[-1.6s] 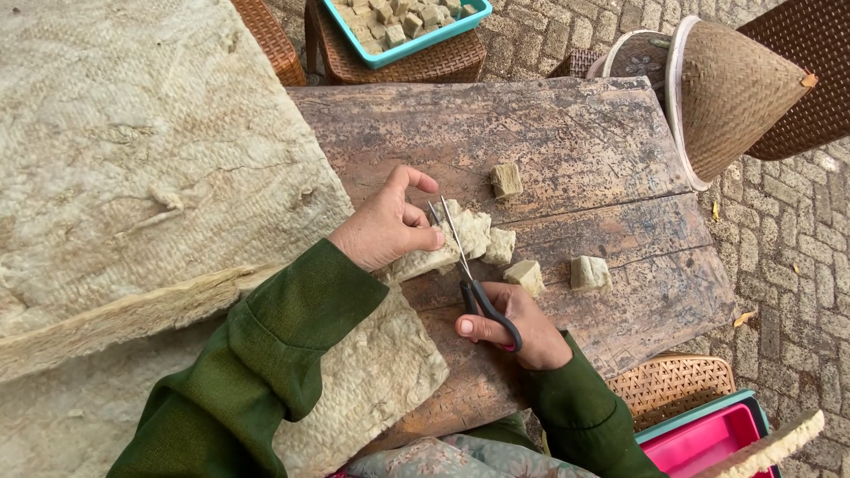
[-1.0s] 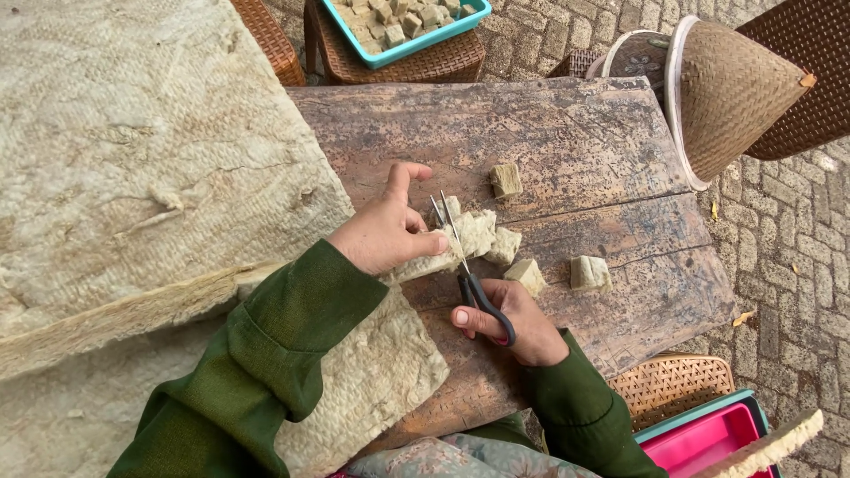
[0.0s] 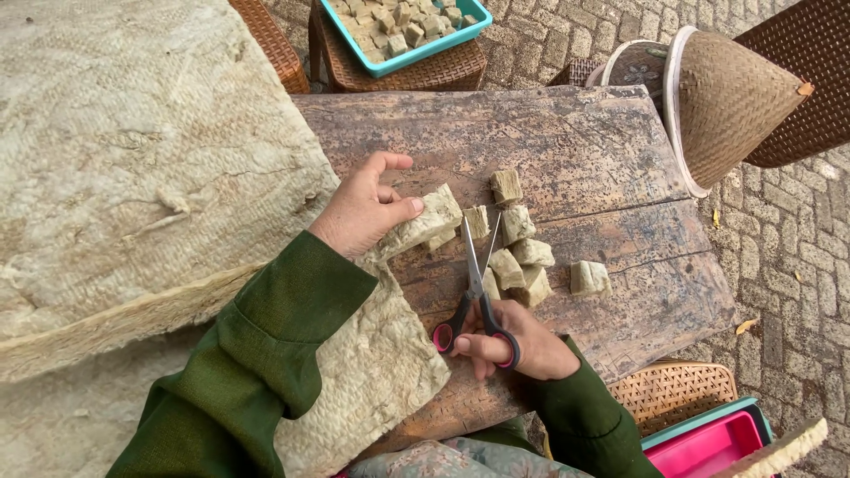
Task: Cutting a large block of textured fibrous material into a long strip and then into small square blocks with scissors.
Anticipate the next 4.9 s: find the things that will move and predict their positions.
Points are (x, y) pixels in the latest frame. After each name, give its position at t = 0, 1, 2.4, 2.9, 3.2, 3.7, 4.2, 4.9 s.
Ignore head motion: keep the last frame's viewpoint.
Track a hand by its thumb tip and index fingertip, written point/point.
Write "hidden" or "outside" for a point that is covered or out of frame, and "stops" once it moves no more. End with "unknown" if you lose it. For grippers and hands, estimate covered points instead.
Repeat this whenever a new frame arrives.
black and pink scissors: (477, 292) (461, 282) (472, 289) (458, 298) (454, 288) (460, 290) (466, 287) (481, 286)
left hand: (420, 205)/(409, 166) (434, 210)/(415, 163) (432, 239)/(421, 245) (423, 209)/(414, 179) (427, 217)/(418, 177) (432, 243)/(425, 186) (443, 253)/(426, 181) (427, 233)/(418, 236)
right hand: (466, 343)/(462, 338) (464, 323)/(450, 322) (472, 326)/(475, 338) (465, 356)/(450, 342) (450, 338)/(449, 328) (461, 339)/(463, 332) (459, 333)/(456, 333) (472, 320)/(479, 337)

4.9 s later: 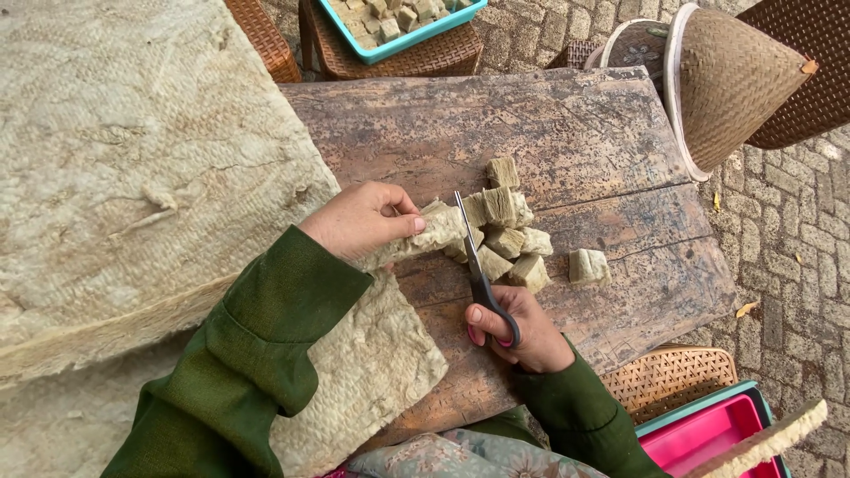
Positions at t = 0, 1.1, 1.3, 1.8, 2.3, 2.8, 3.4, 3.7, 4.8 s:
black and pink scissors: (479, 278) (464, 287) (464, 287) (466, 285) (478, 287) (456, 290) (465, 285) stops
long fibrous rockwool strip: (202, 303) (200, 307) (201, 306) (210, 310) (194, 308) (187, 317) (193, 316) (196, 314) (188, 316)
left hand: (423, 224)/(414, 228) (434, 223)/(421, 225) (434, 223)/(420, 228) (449, 241)/(433, 245) (424, 232)/(414, 235) (427, 212)/(413, 217) (439, 222)/(425, 229) (440, 226)/(426, 232) (428, 253)/(414, 247)
right hand: (471, 312)/(478, 329) (477, 344)/(456, 326) (461, 337)/(463, 331) (456, 330)/(455, 330) (471, 325)/(480, 344) (457, 346)/(452, 336) (452, 340)/(461, 329) (464, 342)/(472, 325) (463, 325)/(475, 345)

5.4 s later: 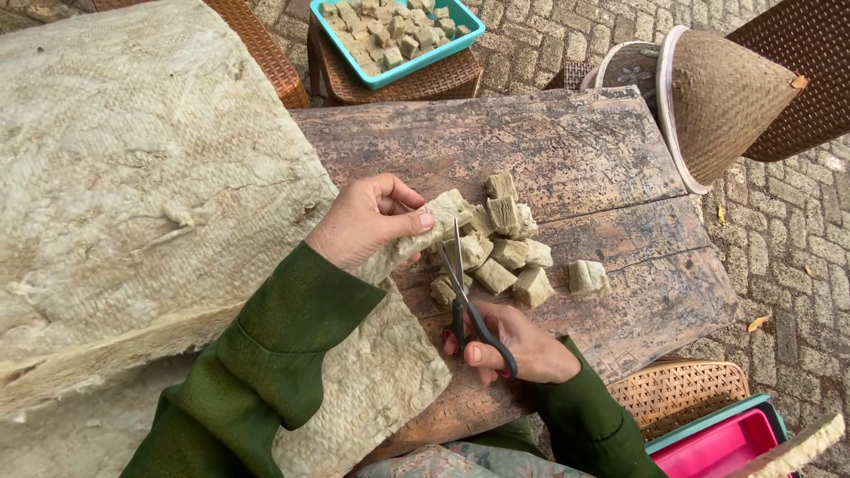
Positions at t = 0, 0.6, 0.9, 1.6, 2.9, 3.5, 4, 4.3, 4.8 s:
black and pink scissors: (462, 299) (465, 291) (460, 290) (473, 282) (453, 291) (453, 275) (446, 284) stops
long fibrous rockwool strip: (202, 329) (212, 329) (216, 328) (207, 321) (205, 322) (191, 314) (174, 328) (183, 326) (191, 325)
left hand: (429, 219)/(423, 211) (439, 232)/(417, 194) (446, 245)/(422, 191) (426, 238)/(419, 227) (437, 245)/(424, 194) (405, 239)/(392, 209) (397, 206)/(386, 175) (415, 214)/(403, 178) (421, 224)/(415, 191)
right hand: (474, 347)/(457, 337) (456, 339)/(465, 336) (453, 341)/(453, 330) (464, 313)/(477, 334) (445, 337)/(454, 331) (440, 307)/(458, 327) (470, 335)/(439, 327) (452, 337)/(441, 333) (457, 334)/(445, 331)

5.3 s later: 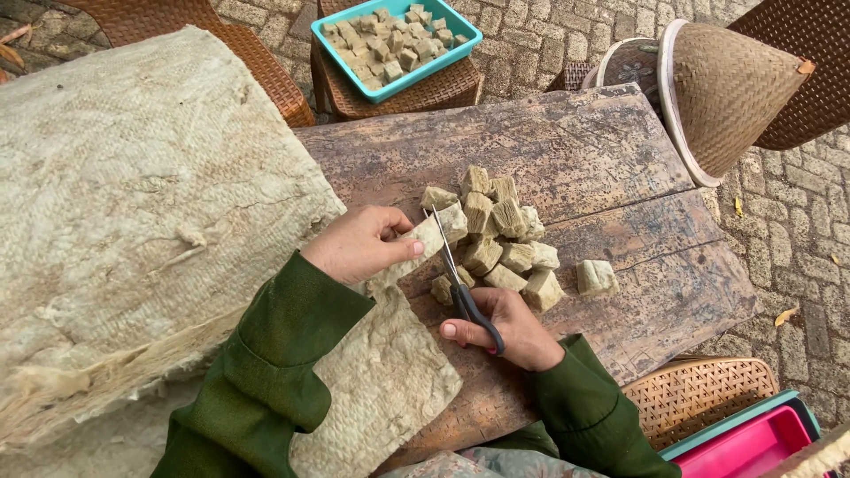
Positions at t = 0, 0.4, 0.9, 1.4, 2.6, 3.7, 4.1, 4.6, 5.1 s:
black and pink scissors: (457, 284) (463, 285) (464, 279) (470, 273) (449, 292) (453, 284) (451, 287) (439, 295) (441, 302)
long fibrous rockwool strip: (202, 343) (205, 343) (211, 342) (206, 333) (207, 341) (185, 341) (174, 344) (188, 339) (190, 338)
left hand: (423, 252)/(412, 247) (428, 249)/(424, 249) (433, 249)/(428, 253) (426, 262)/(428, 255) (422, 244)/(411, 191) (401, 258)/(392, 242) (376, 223)/(382, 225) (403, 249)/(400, 245) (408, 261)/(403, 260)
right hand: (447, 331)/(465, 332) (459, 331)/(472, 330) (452, 319)/(460, 321) (456, 309)/(466, 321) (464, 341)/(452, 333) (445, 316)/(456, 327) (455, 339)/(451, 333) (439, 352)/(450, 337) (432, 352)/(452, 336)

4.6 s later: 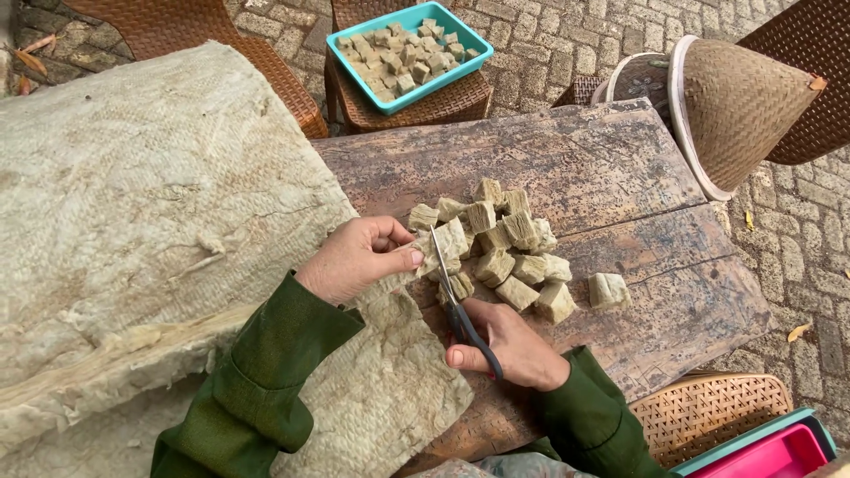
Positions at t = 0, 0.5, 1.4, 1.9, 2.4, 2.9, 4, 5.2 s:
black and pink scissors: (453, 303) (455, 310) (462, 304) (456, 308) (457, 304) (474, 288) (460, 305) (463, 305)
long fibrous rockwool strip: (206, 343) (208, 342) (203, 344) (204, 347) (227, 338) (223, 330) (224, 338) (234, 336)
left hand: (417, 256)/(414, 252) (423, 268)/(417, 267) (397, 231)/(398, 223) (409, 232)/(403, 212) (427, 247)/(414, 230) (426, 262)/(417, 253) (424, 259)/(414, 229) (425, 263)/(418, 261)
right hand: (454, 359)/(463, 345) (446, 359)/(465, 344) (477, 353)/(454, 351) (466, 360)/(456, 352) (444, 349)/(459, 348) (457, 325)/(469, 338) (446, 349)/(463, 350) (453, 343)/(463, 349)

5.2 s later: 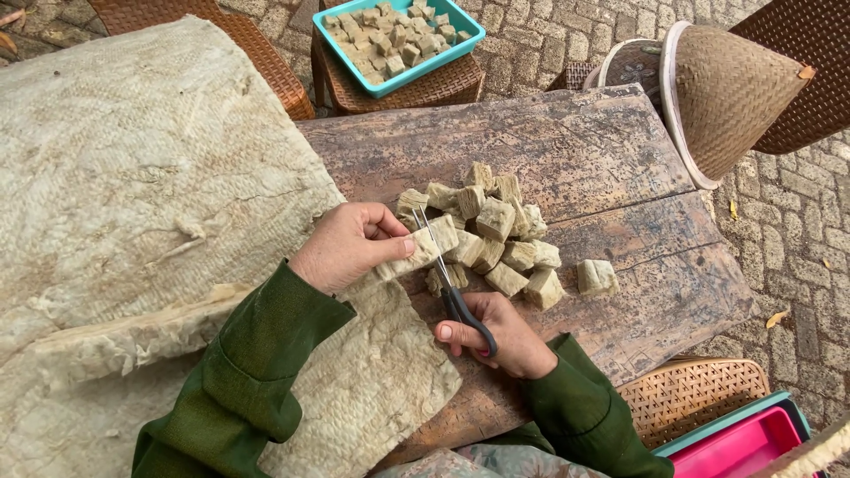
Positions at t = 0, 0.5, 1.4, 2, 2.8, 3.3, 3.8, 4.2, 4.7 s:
long fibrous rockwool strip: (212, 320) (207, 327) (192, 331) (197, 331) (357, 261) (371, 287) (362, 295) (364, 296) (358, 272)
left hand: (412, 247)/(405, 245) (405, 240)/(400, 236) (405, 248)/(405, 226) (407, 253)/(389, 220) (389, 239)/(393, 218) (414, 250)/(405, 207) (411, 263)/(406, 257) (413, 265)/(403, 262) (390, 240)/(395, 210)
right hand: (440, 328)/(450, 334) (455, 340)/(456, 342) (454, 355)/(453, 337) (436, 348)/(451, 344) (466, 350)/(454, 354) (446, 368)/(451, 340) (441, 349)/(454, 343) (442, 339)/(454, 355) (482, 362)/(452, 353)

